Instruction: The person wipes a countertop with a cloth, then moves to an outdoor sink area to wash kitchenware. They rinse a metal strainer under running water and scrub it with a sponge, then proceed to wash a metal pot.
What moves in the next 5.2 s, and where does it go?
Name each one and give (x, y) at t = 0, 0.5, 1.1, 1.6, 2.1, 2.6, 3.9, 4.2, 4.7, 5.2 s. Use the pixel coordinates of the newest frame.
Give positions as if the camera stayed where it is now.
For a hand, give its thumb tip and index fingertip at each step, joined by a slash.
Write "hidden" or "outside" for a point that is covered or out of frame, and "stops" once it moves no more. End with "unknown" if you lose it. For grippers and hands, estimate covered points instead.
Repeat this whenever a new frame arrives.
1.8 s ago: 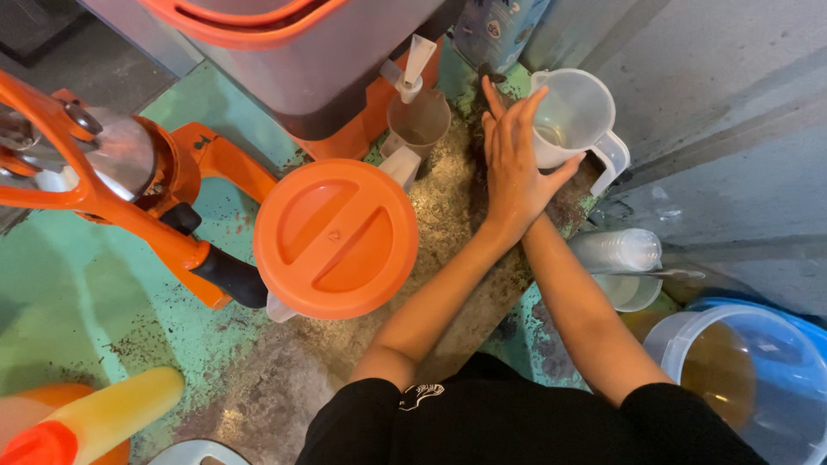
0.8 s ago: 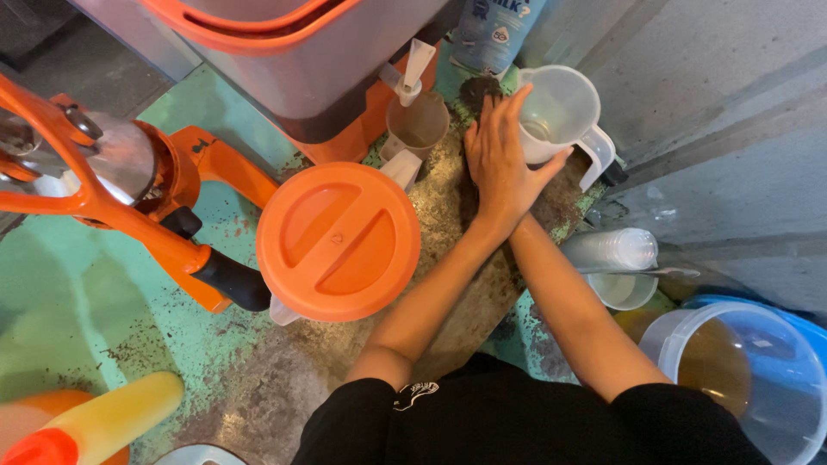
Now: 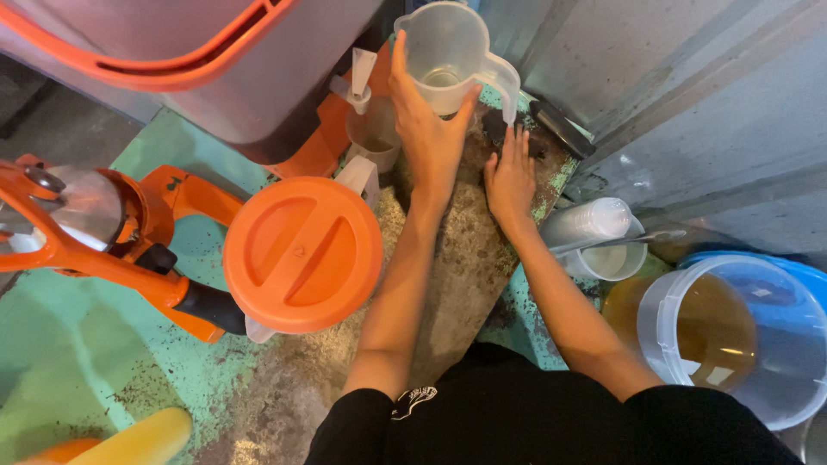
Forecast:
clear plastic measuring jug: (446, 54) (471, 78) (447, 76) stops
small dark cloth: (507, 132) (494, 162) (495, 191) (468, 195) (466, 208) (466, 222) (455, 233) (369, 401) (333, 368) (198, 400)
left hand: (479, 87)/(401, 38) (502, 105)/(433, 57) (477, 99)/(414, 65) (533, 144)/(541, 103) (549, 142)/(564, 115) (523, 177)/(527, 154) (362, 381)/(365, 361) (310, 441)/(309, 422) outside outside
right hand: (491, 155)/(510, 125) (477, 197)/(477, 169) (486, 213)/(486, 186) (475, 227)/(476, 197) (486, 237)/(490, 227) (478, 253)/(478, 244) (458, 253)/(447, 236) (384, 414)/(356, 408) (359, 389)/(333, 377) (236, 401)/(202, 405)

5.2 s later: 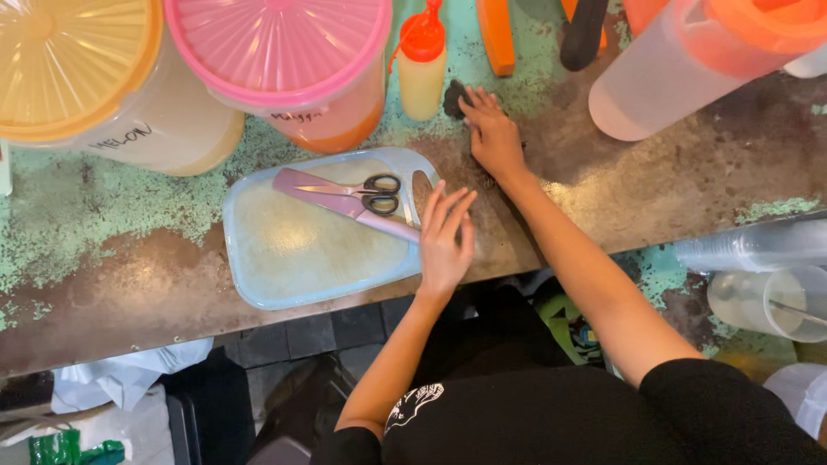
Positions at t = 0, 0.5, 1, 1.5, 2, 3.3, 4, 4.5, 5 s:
small dark cloth: (460, 99) (524, 116) (507, 220) (490, 32) (498, 7) (502, 61) outside outside outside
left hand: (461, 216)/(469, 193) (466, 214)/(464, 184) (465, 210)/(467, 185) (509, 88)/(506, 58) (504, 81)/(490, 44) (493, 58)/(478, 38) (500, 73)/(480, 42) (505, 100)/(498, 56) (504, 99)/(497, 55)
right hand: (473, 128)/(460, 105) (532, 140)/(522, 121) (503, 237)/(486, 224) (480, 12)/outside (481, 34)/(494, 6) (498, 108)/(495, 79) outside outside outside

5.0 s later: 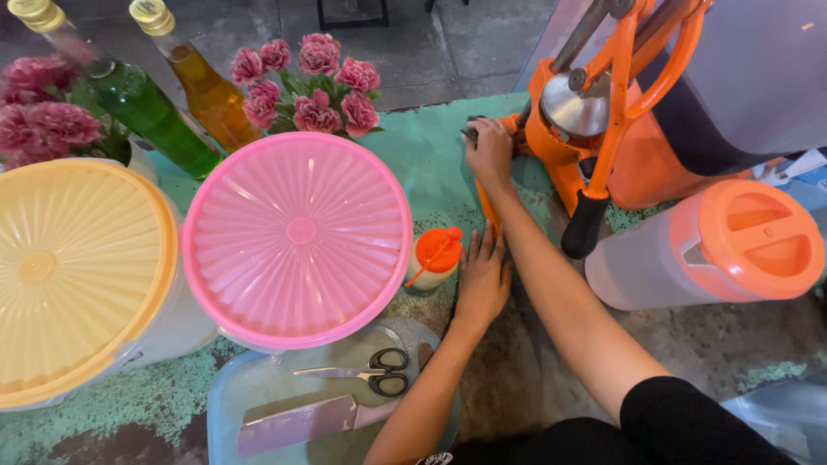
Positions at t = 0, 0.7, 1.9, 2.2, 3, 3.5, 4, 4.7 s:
small dark cloth: (473, 129) hidden (553, 240) (565, 349) (563, 269) (670, 332) (575, 395) (661, 399)
left hand: (507, 265)/(498, 227) (507, 260)/(500, 224) (509, 259)/(496, 224) (523, 272)/(503, 237) (554, 309)/(531, 273) (580, 342)/(561, 309) (591, 338)/(572, 307) (617, 355)/(606, 324)
right hand: (465, 138)/(470, 125) (549, 148)/(550, 140) (538, 255)/(557, 231) (555, 367)/(562, 341) (549, 284)/(551, 263) (657, 339)/(658, 310) (586, 402)/(580, 378) (649, 400)/(655, 383)

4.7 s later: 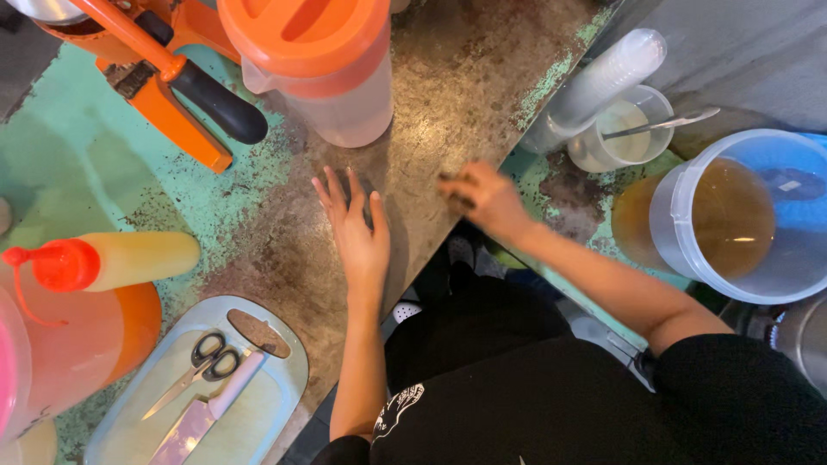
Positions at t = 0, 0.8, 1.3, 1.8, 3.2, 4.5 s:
small dark cloth: (459, 194) (490, 211) hidden hidden hidden hidden
left hand: (376, 197)/(355, 174) (440, 190)/(431, 163) (500, 191)/(506, 164) (528, 266)/(546, 254) outside outside
right hand: (453, 202)/(444, 186) (473, 220)/(474, 212) (462, 167)/(457, 146) (538, 297)/(546, 284) outside outside

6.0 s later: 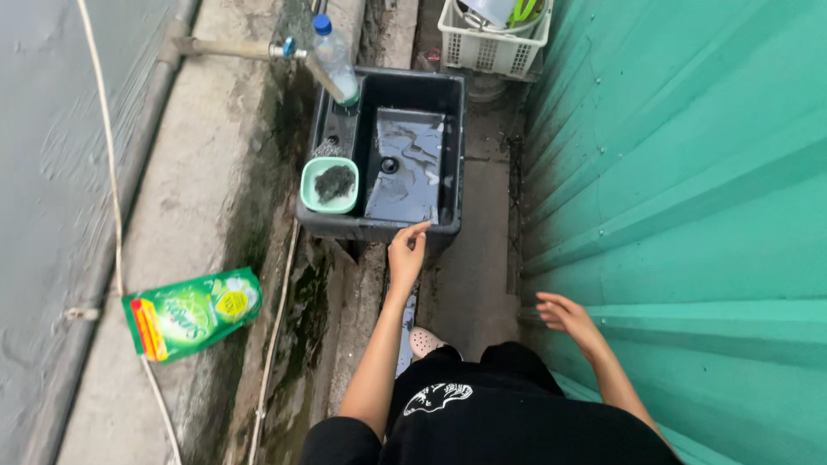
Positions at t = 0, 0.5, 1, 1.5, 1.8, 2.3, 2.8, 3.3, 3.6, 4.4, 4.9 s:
translucent purple plastic tub: (488, 10) (488, 10) (488, 10) (488, 10) (497, 14) (493, 15) outside outside (417, 5) (444, 38) (440, 36)
green-handled mesh strainer: (523, 12) (523, 12) (523, 12) (523, 12) (523, 12) (523, 12) (523, 12) (523, 12) (523, 12) outside outside
left hand: (422, 235)/(427, 223) (412, 207)/(410, 199) (422, 161)/(413, 151) (413, 131)/(404, 129) (425, 44)/(423, 38) (448, 14)/(449, 8) (421, 52)/(419, 49) (386, 5)/(385, 46) (422, 7)/(397, 31) (451, 37)/(420, 38) (445, 39)/(414, 34)
right hand: (548, 301)/(539, 293) (429, 204)/(419, 206) (455, 121)/(443, 121) (474, 31)/(468, 33) (519, 33)/(508, 40) (496, 39)/(488, 40) outside outside outside outside outside

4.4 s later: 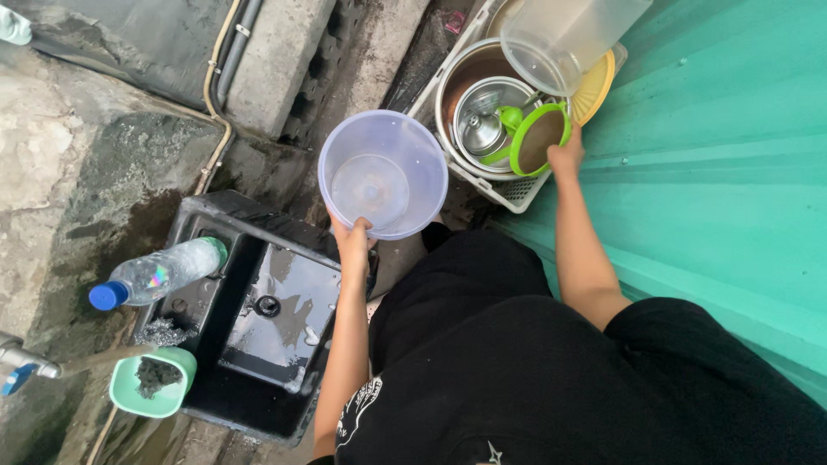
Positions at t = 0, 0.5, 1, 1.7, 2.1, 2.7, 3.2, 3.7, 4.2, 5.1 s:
translucent purple plastic tub: (382, 174) (378, 165) (389, 164) (386, 172) (391, 161) (415, 128) (395, 152) (379, 121) stops
green-handled mesh strainer: (540, 139) (606, 34) (383, 184) (391, 180) (401, 176) (416, 147) (404, 168) (391, 139) stops
green citrus squeezer: (512, 119) (512, 119) (512, 119) (518, 124) (514, 127) (536, 96) (496, 117) (480, 121) stops
small round metal strainer: (481, 130) (481, 130) (481, 130) (481, 130) (481, 130) (481, 130) (481, 130) (481, 130) (493, 115) (505, 119)
left hand: (367, 225)/(334, 192) (363, 215)/(329, 182) (367, 210)/(351, 195) (366, 227)/(340, 204) (368, 219)/(340, 193) (385, 190)/(349, 153) (375, 208)/(342, 182) (365, 183)/(332, 163) (363, 186)/(335, 171) (367, 186)/(338, 168)
right hand: (556, 141)/(575, 109) (654, 19)/outside (412, 149)/(412, 141) (517, 128)/(521, 109) (506, 145)/(512, 142) (565, 113)/(554, 109) (500, 145)/(501, 131) (484, 120)/(503, 82) (484, 133)/(505, 74) (486, 113)/(492, 120)

